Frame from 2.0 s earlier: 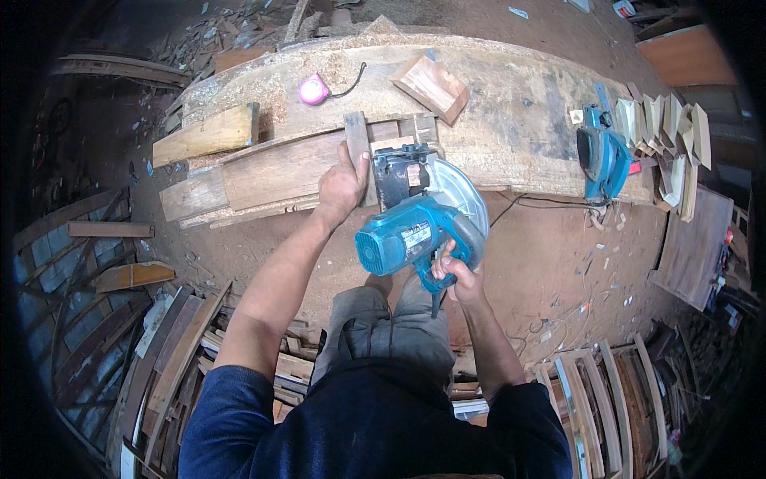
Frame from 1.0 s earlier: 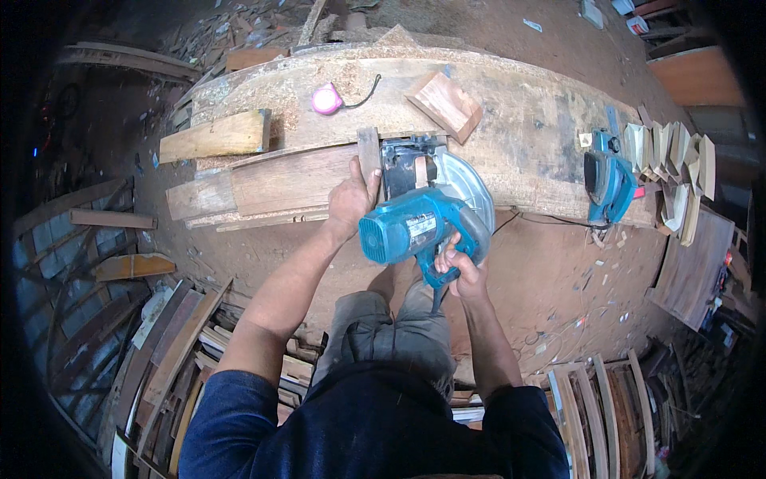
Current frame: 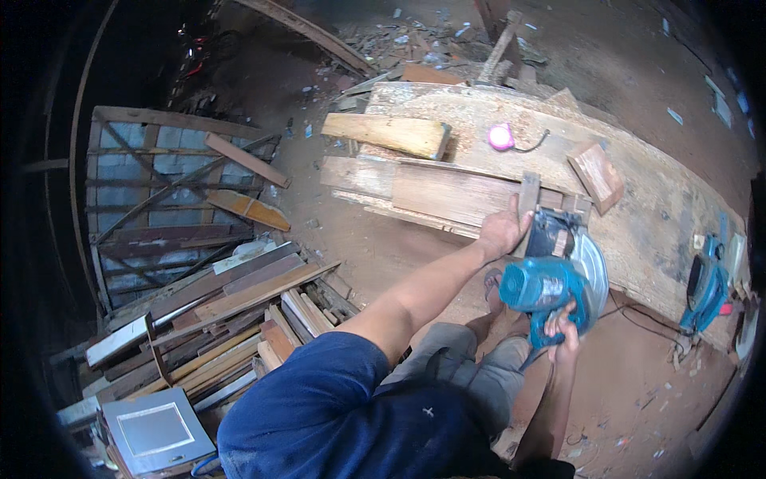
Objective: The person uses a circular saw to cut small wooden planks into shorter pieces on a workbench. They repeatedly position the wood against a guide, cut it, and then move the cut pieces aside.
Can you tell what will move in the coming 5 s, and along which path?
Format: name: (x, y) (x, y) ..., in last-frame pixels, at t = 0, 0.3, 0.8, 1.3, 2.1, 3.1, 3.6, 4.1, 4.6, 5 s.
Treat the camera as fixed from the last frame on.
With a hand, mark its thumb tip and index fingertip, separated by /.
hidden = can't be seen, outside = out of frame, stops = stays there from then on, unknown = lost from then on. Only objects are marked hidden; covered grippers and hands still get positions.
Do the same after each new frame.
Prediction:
teal circular saw: (554, 278) (556, 311) (656, 226) (648, 227) stops
short pale wood piece: (555, 227) (555, 227) (555, 227) (555, 227) (591, 276) hidden hidden hidden hidden hidden
right hand: (564, 319)/(566, 304) (567, 350)/(569, 332) (648, 248)/(657, 240) (562, 257)/(571, 249) (588, 293)/(593, 286) unknown

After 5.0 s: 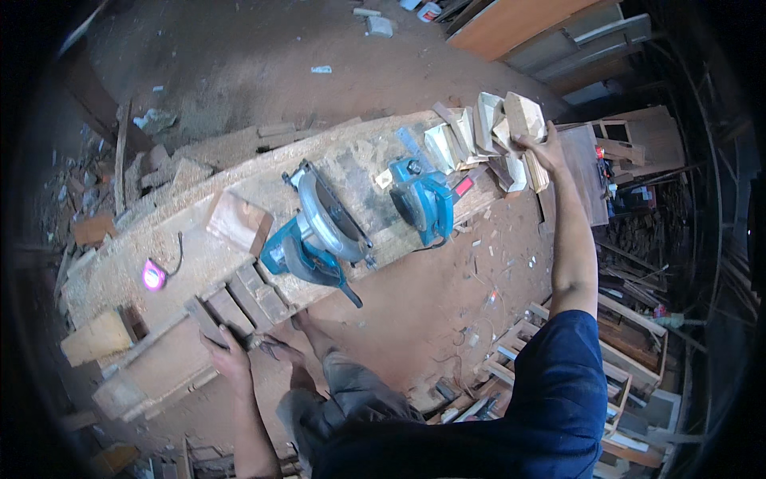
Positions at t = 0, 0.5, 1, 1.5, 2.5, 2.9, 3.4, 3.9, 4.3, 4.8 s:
short reddish wood plank: (238, 222) (238, 222) (238, 222) (238, 222) (235, 215) (216, 301) (215, 326) (212, 335) (217, 342) (216, 346)
left hand: (221, 327)/(199, 327) (220, 324)/(197, 324) (222, 325)/(199, 325) (224, 325)/(201, 325) (231, 320)/(209, 318) (196, 320)/(205, 306) (172, 331)/(189, 303) (170, 337)/(177, 314) (190, 358)/(193, 346) (197, 367)/(203, 357)
right hand: (518, 138)/(551, 122) (512, 142)/(546, 130) (512, 139)/(545, 130) (514, 140)/(553, 134) (240, 239)/(242, 188) (243, 281)/(219, 288) (262, 303)/(237, 304) (273, 312)/(245, 298) (261, 312)/(247, 296) (254, 336)/(245, 305)

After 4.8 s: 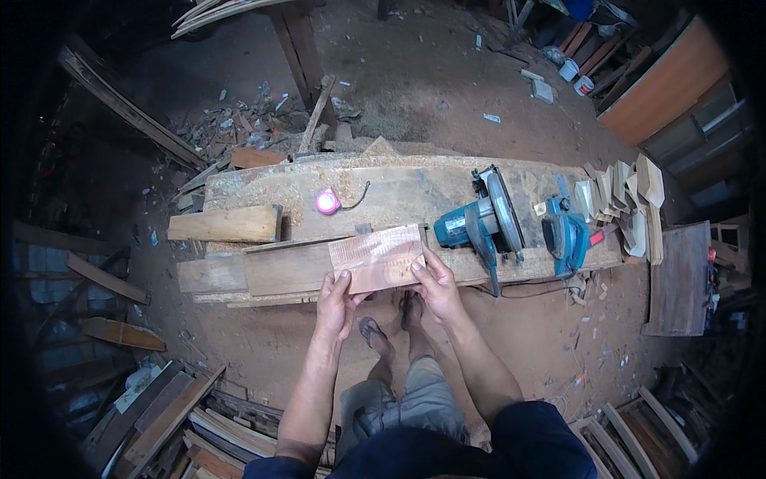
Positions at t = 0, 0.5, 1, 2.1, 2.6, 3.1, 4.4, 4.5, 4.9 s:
short reddish wood plank: (377, 259) (371, 271) (370, 270) (360, 285) (330, 276) (321, 265) (367, 257) stops
left hand: (343, 271)/(351, 268) (328, 273)/(344, 265) (327, 274)/(338, 260) (312, 285)/(328, 278) (297, 279)/(302, 270) (293, 262)/(298, 260) (334, 259)/(331, 255) (336, 259)/(332, 254) (344, 262)/(338, 252)
right hand: (414, 266)/(415, 244) (416, 267)/(408, 263) (414, 271)/(407, 271) (393, 273)/(386, 269) (373, 282)/(368, 276) (403, 274)/(399, 269) (392, 257)/(398, 249) (393, 257)/(399, 248) (398, 248)/(402, 245)

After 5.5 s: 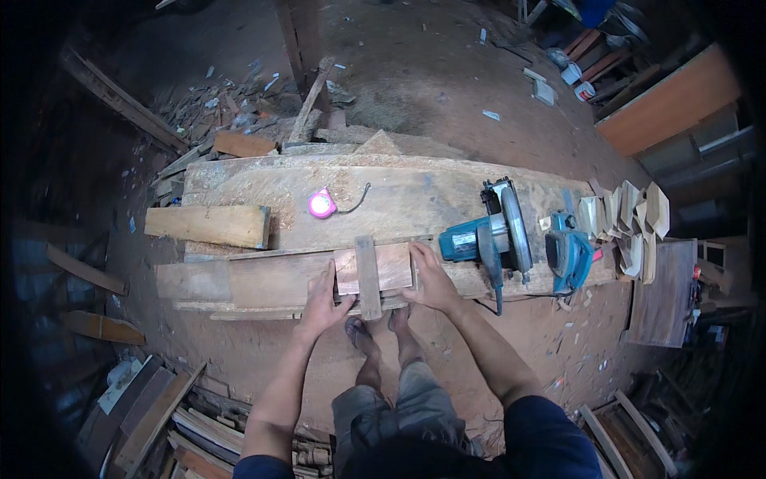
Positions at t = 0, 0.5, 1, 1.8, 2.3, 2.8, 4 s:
teal circular saw: (490, 236) (490, 236) (490, 236) (490, 236) (490, 236) (490, 236) (501, 264)
left hand: (353, 297)/(329, 259) (353, 299)/(331, 259) (357, 297)/(336, 258) (359, 297)/(339, 256) (359, 294)/(352, 248) (365, 289)/(350, 240) (362, 287)/(346, 235)
right hand: (403, 286)/(412, 246) (393, 291)/(393, 242) (402, 290)/(397, 240) (404, 262)/(416, 240) (401, 266)/(406, 257) (406, 288)/(415, 247) (503, 281)/(506, 274)

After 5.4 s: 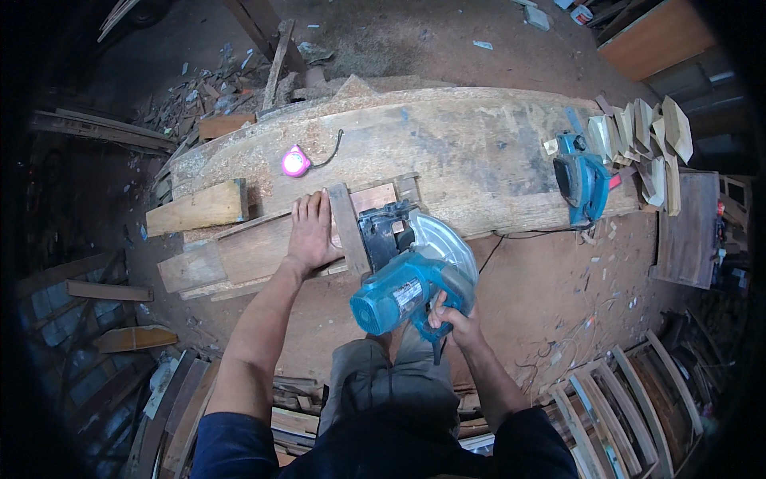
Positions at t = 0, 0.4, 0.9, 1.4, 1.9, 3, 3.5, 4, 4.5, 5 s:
teal circular saw: (416, 273) (413, 258) (407, 240) (402, 229) (398, 218) (493, 156) stops
short reddish wood plank: (361, 211) (358, 213) (359, 213) hidden hidden (363, 219) (359, 220) (307, 248) (343, 262) (418, 210)
left hand: (350, 245)/(322, 192) (351, 246)/(323, 192) (350, 245)/(324, 192) (344, 240)/(323, 193) (341, 232)/(324, 193) (325, 247)/(320, 230) (326, 232)/(327, 240) (270, 258)/(276, 265) (328, 233)/(321, 216) (320, 244)/(324, 238)
right hand: (439, 311)/(440, 301) (438, 298)/(439, 285) (433, 276)/(431, 260) (431, 263)/(427, 246) (428, 250)/(426, 235) (479, 187)/(493, 165) (388, 250)/(375, 198) (383, 261)/(382, 209) (354, 260)/(357, 215) (442, 215)/(439, 209)

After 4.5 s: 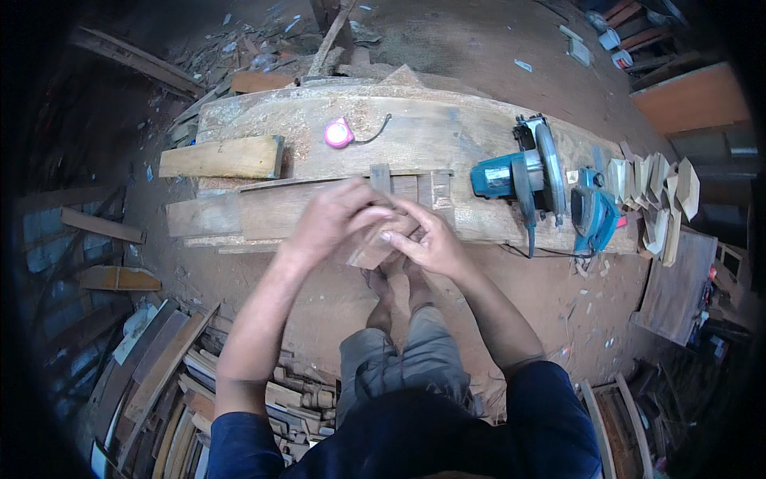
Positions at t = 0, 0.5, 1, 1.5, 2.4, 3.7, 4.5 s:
short reddish wood plank: (381, 236) (445, 205) (413, 217) (399, 217) (406, 217) (407, 198) (407, 196)
left hand: (376, 206)/(371, 188) (348, 217)/(351, 212) (363, 215)/(365, 211) (361, 212)/(361, 217) (368, 212)/(364, 214) (367, 195)/(366, 193) (366, 190)/(364, 187)
right hand: (391, 237)/(400, 195) (467, 216)/(464, 210) (432, 226)/(431, 221) (424, 226)/(421, 221) (433, 224)/(429, 218) (434, 205)/(434, 199) (430, 201)/(432, 193)

